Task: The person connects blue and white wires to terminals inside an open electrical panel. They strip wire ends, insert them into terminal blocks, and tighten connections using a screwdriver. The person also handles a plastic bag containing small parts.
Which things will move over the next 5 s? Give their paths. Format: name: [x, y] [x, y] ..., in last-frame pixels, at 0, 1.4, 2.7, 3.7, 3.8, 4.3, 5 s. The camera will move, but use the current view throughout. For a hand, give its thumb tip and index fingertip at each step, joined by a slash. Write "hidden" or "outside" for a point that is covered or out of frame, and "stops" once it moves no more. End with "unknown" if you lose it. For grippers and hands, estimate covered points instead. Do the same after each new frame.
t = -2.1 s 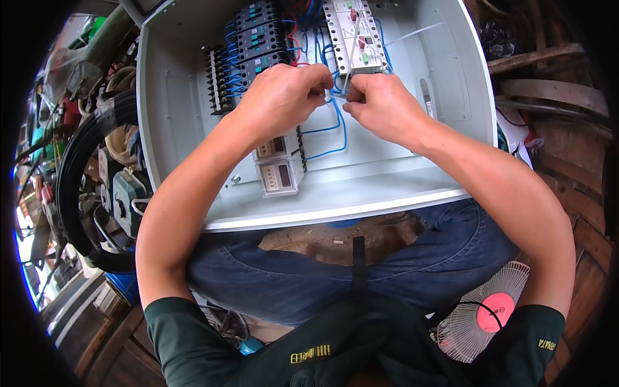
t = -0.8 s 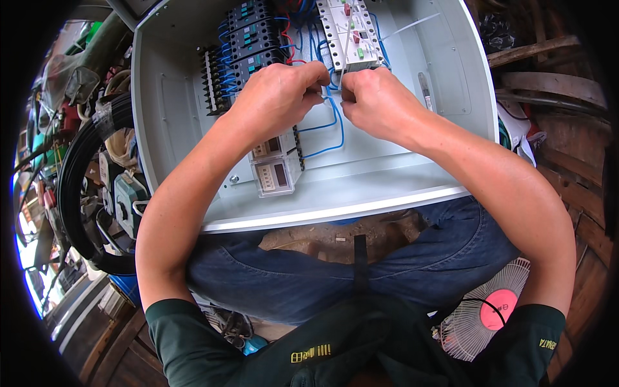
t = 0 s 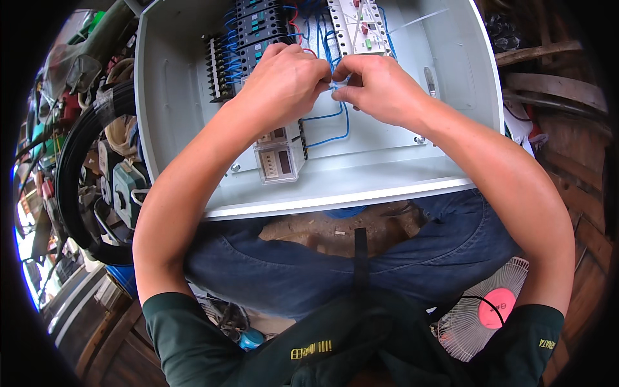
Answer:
white cable tie: [336, 85] [351, 88] [346, 92] stops
left hand: [318, 86]/[322, 80] [333, 98]/[344, 90] [315, 51]/[315, 45] [302, 75]/[298, 77] [305, 75]/[300, 79] [323, 80]/[320, 81] [335, 85]/[333, 83]
right hand: [340, 89]/[341, 85] [368, 104]/[373, 102] [458, 58]/[453, 38] [494, 171]/[487, 175] [487, 181]/[481, 186] [454, 208]/[454, 215] [570, 211]/[570, 218]

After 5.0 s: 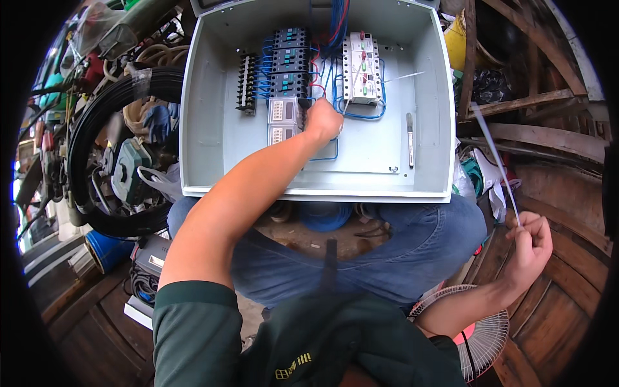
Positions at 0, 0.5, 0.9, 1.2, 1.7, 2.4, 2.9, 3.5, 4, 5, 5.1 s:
white cable tie: [496, 163] [385, 117] [367, 112] [358, 115] [355, 116] [341, 114] [338, 109] [341, 108] [342, 106] [348, 109] [347, 111]
left hand: [332, 117]/[331, 115] [332, 118]/[330, 117] [328, 120]/[329, 106] [324, 115]/[324, 106] [320, 119]/[321, 107] [322, 116]/[311, 111] [326, 96]/[327, 90] [334, 108]/[334, 105] [337, 106]/[336, 103] [341, 110]/[346, 107] [339, 115]/[343, 112]
right hand: [517, 229]/[516, 234] [426, 133]/[432, 135] [407, 119]/[410, 118] [393, 119]/[397, 120] [389, 120]/[385, 117] [361, 120]/[361, 115] [345, 119]/[350, 119] [350, 108]/[347, 103] [350, 102]/[345, 102] [356, 99]/[352, 102] [353, 97]/[351, 101]

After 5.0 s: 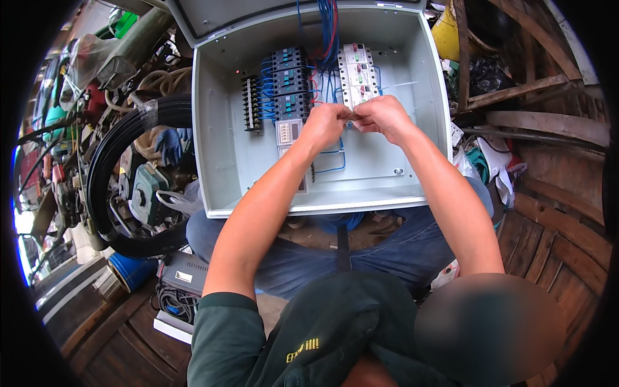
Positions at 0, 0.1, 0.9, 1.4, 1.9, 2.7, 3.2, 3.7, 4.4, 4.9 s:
white cable tie: [351, 119] [350, 121] [346, 118] [350, 133] [349, 120] [344, 120] [342, 121] [329, 109] [327, 114] [316, 103]
left hand: [345, 120]/[349, 116] [344, 125]/[347, 121] [346, 119]/[341, 115] [344, 118]/[338, 114] [343, 118]/[340, 116] [342, 120]/[340, 115] [337, 122]/[337, 121] [328, 120]/[329, 117] [332, 115]/[329, 115] [331, 115]/[322, 111]
right hand: [358, 109]/[355, 112] [355, 108]/[353, 112] [351, 117]/[348, 113] [348, 119]/[345, 116] [350, 118]/[352, 121] [348, 118]/[353, 124] [344, 120]/[353, 125] [339, 109]/[346, 109] [341, 114]/[342, 110] [331, 106]/[332, 106]

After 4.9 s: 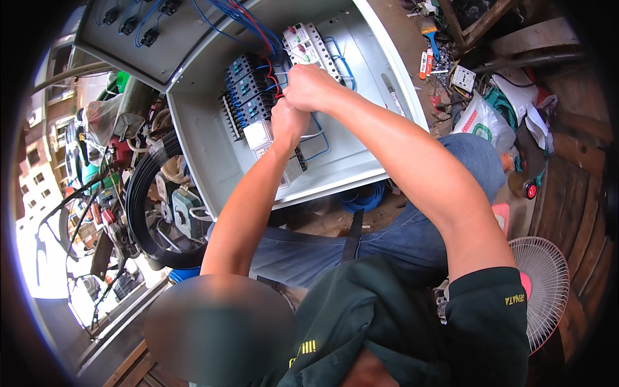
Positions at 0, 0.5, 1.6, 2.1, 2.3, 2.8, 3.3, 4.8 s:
white cable tie: [284, 96] [281, 114] [286, 74] [286, 72] [283, 76] [274, 91] [270, 102] [270, 102]
left hand: [306, 101]/[300, 100] [305, 102]/[303, 105] [311, 103]/[310, 111] [316, 101]/[310, 104] [316, 105]/[312, 112] [316, 100]/[316, 103] [332, 125]/[329, 119] [329, 108]/[329, 109]
right hand: [291, 96]/[296, 94] [285, 89]/[296, 95] [309, 83]/[312, 79] [307, 79]/[316, 75] [297, 87]/[309, 83] [281, 90]/[296, 94] [340, 69]/[348, 68] [357, 95]/[357, 95]

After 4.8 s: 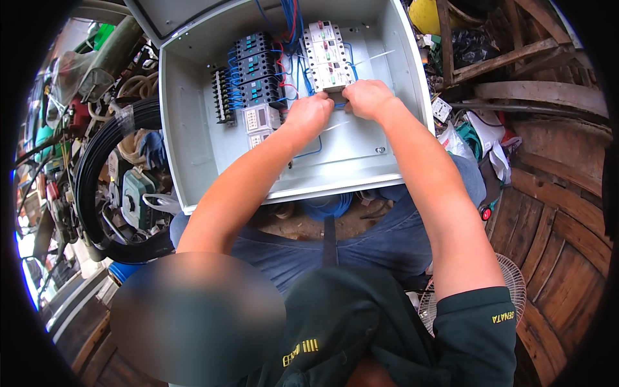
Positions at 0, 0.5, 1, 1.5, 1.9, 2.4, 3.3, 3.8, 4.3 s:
white cable tie: hidden hidden hidden hidden hidden hidden hidden [516, 177] [374, 90]
left hand: [324, 111]/[323, 111] [325, 111]/[324, 110] [326, 111]/[324, 110] [327, 110]/[328, 107] [326, 113]/[330, 108] [291, 117]/[292, 113] [282, 161]/[281, 154] [312, 111]/[311, 111] [329, 117]/[324, 108]
right hand: [357, 104]/[355, 105] [354, 105]/[352, 102] [354, 100]/[351, 102] [382, 69]/[379, 56] [505, 134]/[498, 131] [468, 181]/[464, 182] [440, 208]/[438, 212] [526, 201]/[524, 197] [410, 90]/[410, 91]

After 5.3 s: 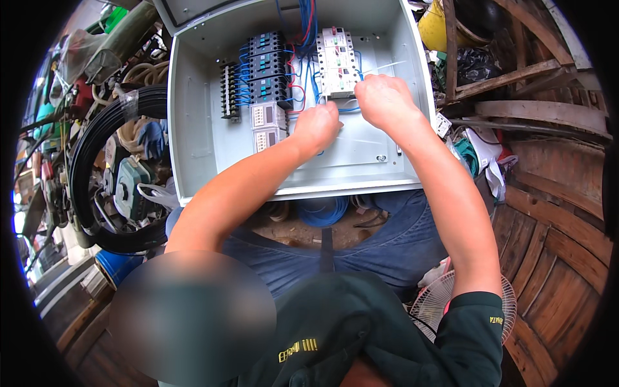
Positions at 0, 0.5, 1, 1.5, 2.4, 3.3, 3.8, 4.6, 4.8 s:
left hand: [339, 127]/[328, 114] [338, 127]/[330, 123] [349, 122]/[351, 117] [346, 119]/[341, 120] [347, 119]/[342, 120] [349, 118]/[344, 118] [349, 110]/[346, 105] [345, 112]/[342, 109] [344, 114]/[340, 110]
right hand: [370, 98]/[368, 99] [367, 102]/[362, 101] [366, 105]/[355, 103] [360, 102]/[352, 102] [359, 104]/[352, 104] [358, 110]/[354, 109] [356, 105]/[355, 103] [359, 85]/[355, 84] [357, 87]/[355, 88]

